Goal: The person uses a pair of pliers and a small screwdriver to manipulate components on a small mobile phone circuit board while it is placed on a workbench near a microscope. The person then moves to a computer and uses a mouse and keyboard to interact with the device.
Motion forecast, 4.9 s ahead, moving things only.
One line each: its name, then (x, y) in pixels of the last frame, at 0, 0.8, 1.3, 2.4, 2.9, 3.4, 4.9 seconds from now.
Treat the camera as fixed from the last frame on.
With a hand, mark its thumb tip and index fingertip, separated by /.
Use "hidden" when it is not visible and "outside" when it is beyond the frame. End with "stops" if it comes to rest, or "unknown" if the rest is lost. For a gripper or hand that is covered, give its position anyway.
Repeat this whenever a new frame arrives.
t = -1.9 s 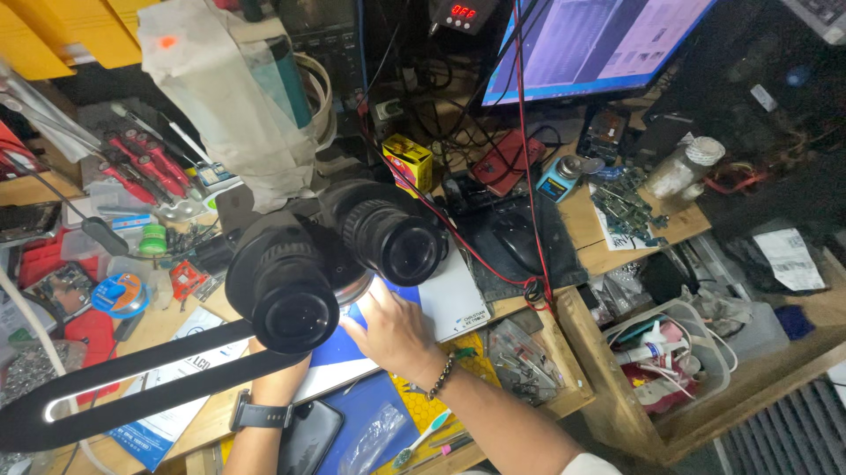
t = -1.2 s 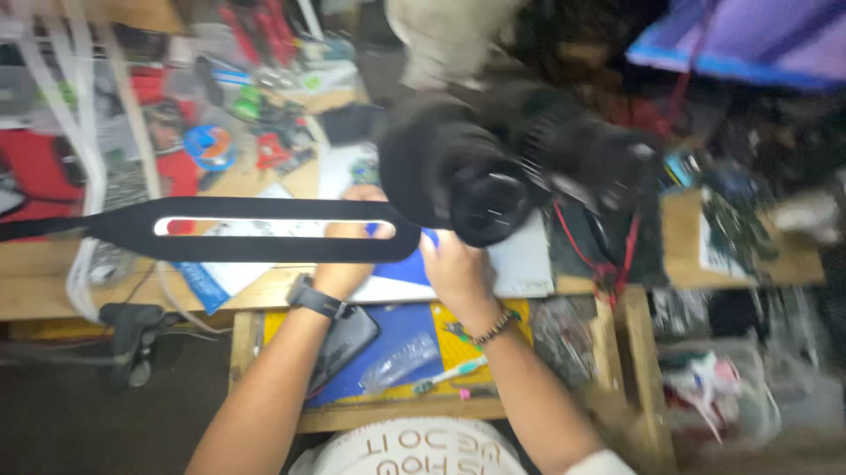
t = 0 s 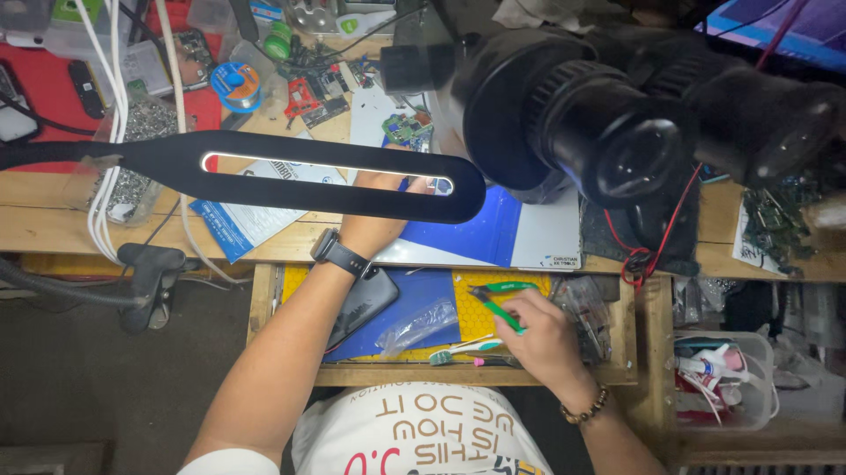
green-handled cutting pliers: (497, 300) (514, 245) hidden hidden (508, 216) (485, 244) (472, 253)
small phone circuit board: (436, 185) (426, 151) (426, 153) (426, 154) (435, 176) (444, 197) (433, 190)
left hand: (430, 180)/(426, 165) (428, 195)/(429, 165) (431, 196)/(431, 179) (422, 192)/(429, 176) (424, 186)/(431, 169) (435, 186)/(442, 177) (422, 167)/(423, 170)
right hand: (500, 320)/(506, 311) (504, 259)/(521, 227) (493, 241)/(493, 215) (484, 232)/(495, 204) (492, 228)/(490, 202) (472, 246)/(485, 224) (470, 256)/(478, 233)

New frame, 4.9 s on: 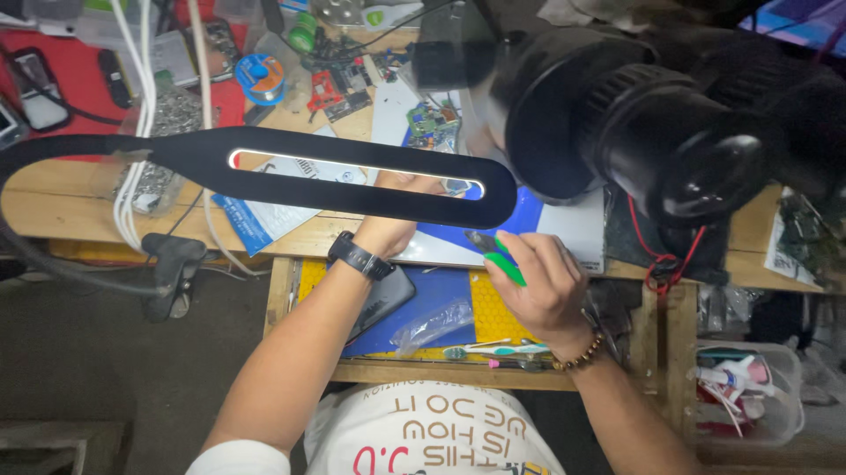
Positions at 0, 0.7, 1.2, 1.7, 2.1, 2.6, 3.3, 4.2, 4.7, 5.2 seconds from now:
green-handled cutting pliers: (494, 252) (503, 228) (505, 223) (496, 232) (495, 236) (499, 232) (495, 239) (490, 238) (490, 240) (497, 240)
small phone circuit board: (456, 186) (466, 191) (466, 189) (464, 184) (462, 182) (465, 184) (427, 191) (443, 196) stops
left hand: (447, 162)/(447, 166) (458, 180)/(467, 182) (460, 182)/(468, 185) (464, 182)/(468, 182) (463, 179)/(471, 179) (456, 176)/(464, 172) (433, 196)/(416, 176) (449, 211)/(421, 201) (437, 196)/(436, 185) (434, 184)/(446, 185)
right hand: (492, 255)/(502, 231) (485, 235)/(503, 215) (487, 235)/(501, 221) (482, 234)/(501, 222) (481, 235)/(498, 225) (482, 233)/(501, 227) (479, 235)/(494, 211) (471, 227)/(482, 201) stops

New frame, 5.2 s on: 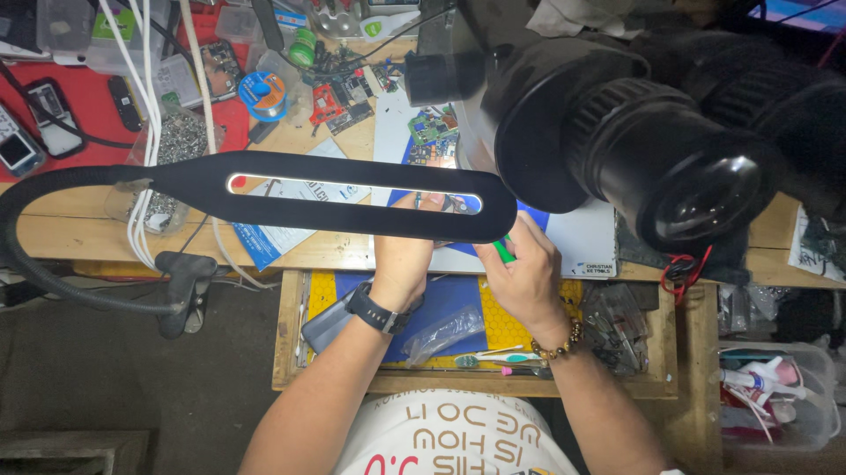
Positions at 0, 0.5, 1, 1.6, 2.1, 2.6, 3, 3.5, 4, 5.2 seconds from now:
green-handled cutting pliers: (502, 247) (518, 238) (518, 241) (517, 244) (518, 243) (513, 245) (513, 245) (515, 261) (565, 260) (600, 326)
small phone circuit board: (449, 205) (446, 208) (447, 214) (453, 219) (455, 224) (461, 233) (462, 236) (470, 245) (462, 248) hidden
left hand: (438, 192)/(450, 192) (444, 192)/(458, 201) (448, 194)/(461, 200) (453, 197)/(459, 196) (449, 198)/(461, 195) (453, 204)/(467, 201) (455, 206)/(467, 205) (466, 219)/(481, 218) (451, 222)/(464, 224) (451, 200)/(447, 174)
right hand: (477, 238)/(484, 211) (493, 234)/(483, 217) (507, 233)/(495, 233) (517, 229)/(501, 232) (522, 226)/(504, 231) (523, 230)/(508, 240) (523, 233)/(507, 244) (532, 248)/(506, 252) (590, 263)/(556, 252) (592, 336)/(588, 314)

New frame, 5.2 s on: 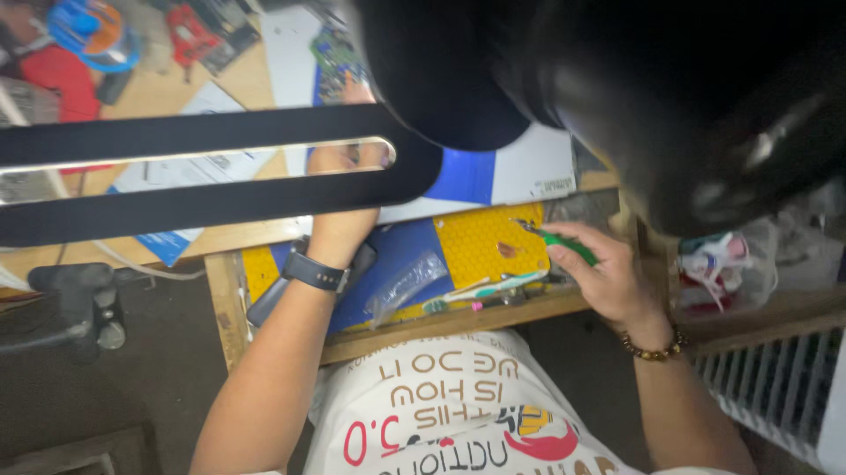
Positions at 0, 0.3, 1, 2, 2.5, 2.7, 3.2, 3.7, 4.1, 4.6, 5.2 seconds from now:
green-handled cutting pliers: (560, 240) (618, 277) (560, 270) (460, 166) (419, 150) (417, 150) (418, 148) (415, 147) (412, 141) (411, 139) (433, 180)
left hand: (378, 133)/(367, 99) (373, 157)/(373, 149) (369, 137)/(370, 143) (377, 137)/(356, 98) (371, 140)/(364, 127) (370, 137)/(363, 124) (378, 143)/(363, 117) (381, 143)/(372, 130) (378, 135)/(357, 99) (373, 120)/(371, 101) (375, 121)/(377, 119)
right hand: (554, 252)/(547, 230) (607, 281)/(609, 258) (549, 274)/(563, 258) (452, 178)/(452, 159) (423, 163)/(423, 161) (419, 167)/(421, 153) (426, 164)/(425, 168) (424, 163)/(419, 175) (418, 163)/(418, 169) (427, 156)/(427, 180) (428, 156)/(418, 160)

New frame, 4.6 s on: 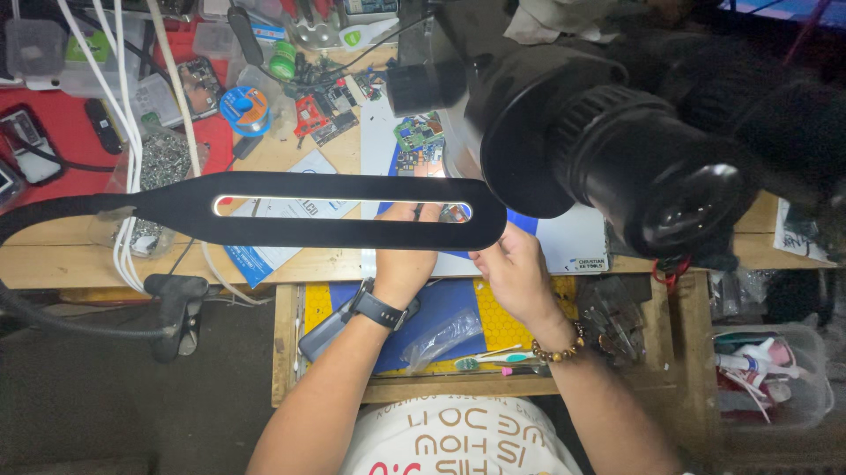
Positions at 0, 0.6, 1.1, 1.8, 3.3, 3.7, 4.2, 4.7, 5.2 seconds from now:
green-handled cutting pliers: (465, 215) (480, 252) (480, 254) (482, 253) (490, 265) (489, 267) (482, 256) (473, 276) (512, 267)
left hand: (437, 197)/(437, 182) (437, 197)/(439, 197) (441, 201)/(444, 192) (438, 200)/(446, 196) (450, 204)/(453, 195) (449, 201)/(449, 197) (450, 203)/(455, 195) (446, 205)/(452, 197) (445, 210)/(441, 204)
right hand: (477, 231)/(474, 251) (478, 231)/(469, 233) (477, 232)/(469, 237) (482, 226)/(470, 242) (495, 252)/(481, 264) (493, 258)/(478, 253) (486, 268)/(479, 248) (468, 278)/(466, 256) (498, 270)/(508, 243)

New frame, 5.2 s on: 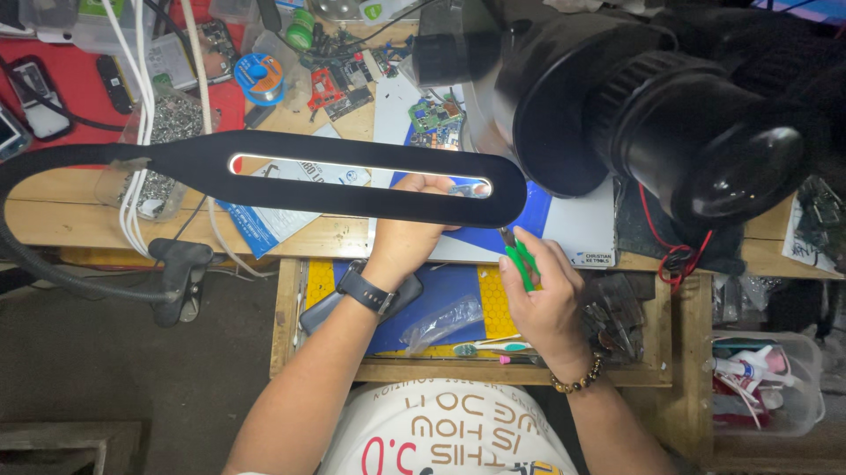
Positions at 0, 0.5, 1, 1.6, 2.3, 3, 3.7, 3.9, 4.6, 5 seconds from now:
green-handled cutting pliers: (520, 257) (508, 252) (505, 251) (529, 281) (538, 286) (540, 301) (608, 359) (632, 371) (536, 310) (524, 303)
small phone circuit board: (465, 195) (475, 202) (477, 215) (519, 238) (531, 245) (539, 258) (515, 249) (508, 238) (452, 213) (447, 157)
left hand: (456, 196)/(452, 189) (468, 211)/(455, 204) (475, 218)/(462, 213) (505, 252)/(494, 248) (517, 259)/(504, 261) (525, 273)/(509, 273) (496, 249)/(494, 231) (493, 245)/(490, 225) (461, 209)/(457, 200) (445, 181)/(460, 151)
right hand: (506, 260)/(517, 233) (499, 253)/(516, 225) (497, 253)/(513, 224) (518, 281)/(528, 264) (524, 284)/(541, 264) (531, 297)/(539, 286) (593, 356)/(613, 346) (621, 369)/(641, 347) (529, 319)/(530, 287) (518, 313)/(524, 284)

